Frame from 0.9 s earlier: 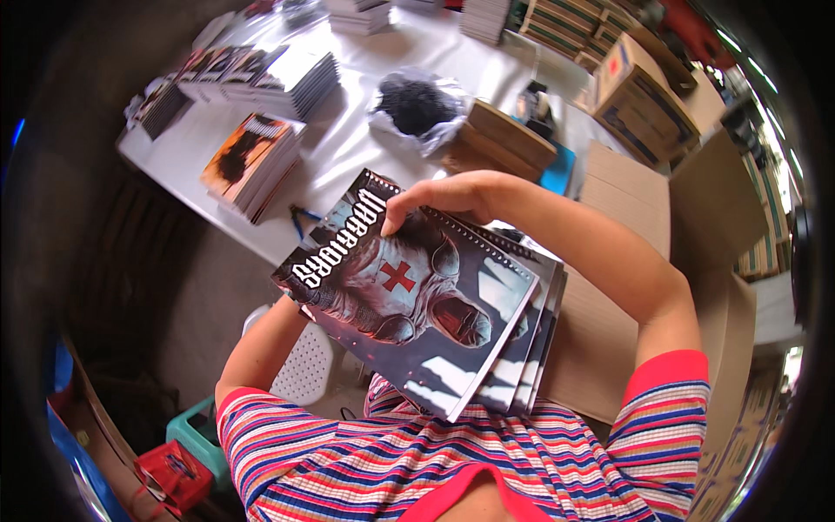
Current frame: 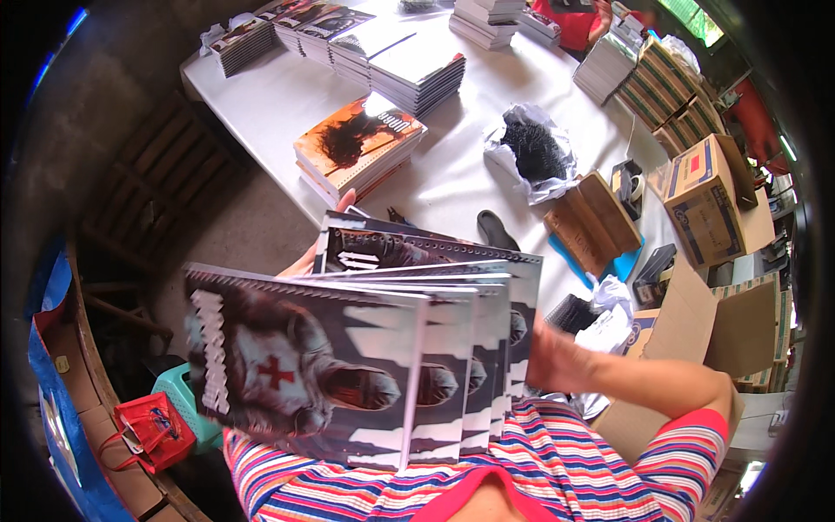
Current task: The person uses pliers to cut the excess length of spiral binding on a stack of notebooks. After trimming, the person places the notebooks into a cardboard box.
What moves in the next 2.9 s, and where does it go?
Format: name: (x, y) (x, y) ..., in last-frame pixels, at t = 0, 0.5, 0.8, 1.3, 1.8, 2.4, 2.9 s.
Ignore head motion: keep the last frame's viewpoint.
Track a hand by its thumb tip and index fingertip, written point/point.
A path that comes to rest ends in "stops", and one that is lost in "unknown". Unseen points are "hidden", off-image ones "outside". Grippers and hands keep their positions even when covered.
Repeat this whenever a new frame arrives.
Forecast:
stack of Warriors spiral notebooks: (359, 359) (324, 272) (348, 207) (325, 93) (338, 115) (340, 107) (340, 107)
white perforated plastic stool: (302, 303) (302, 303) (302, 303) (302, 303) (302, 303) (314, 341) (315, 344)
right hand: (536, 334)/(499, 294) (496, 267)/(454, 263) (472, 200)/(439, 218) (413, 87)/(392, 98) (395, 111)/(390, 116) (376, 303)/(370, 264) (384, 303)/(385, 251)

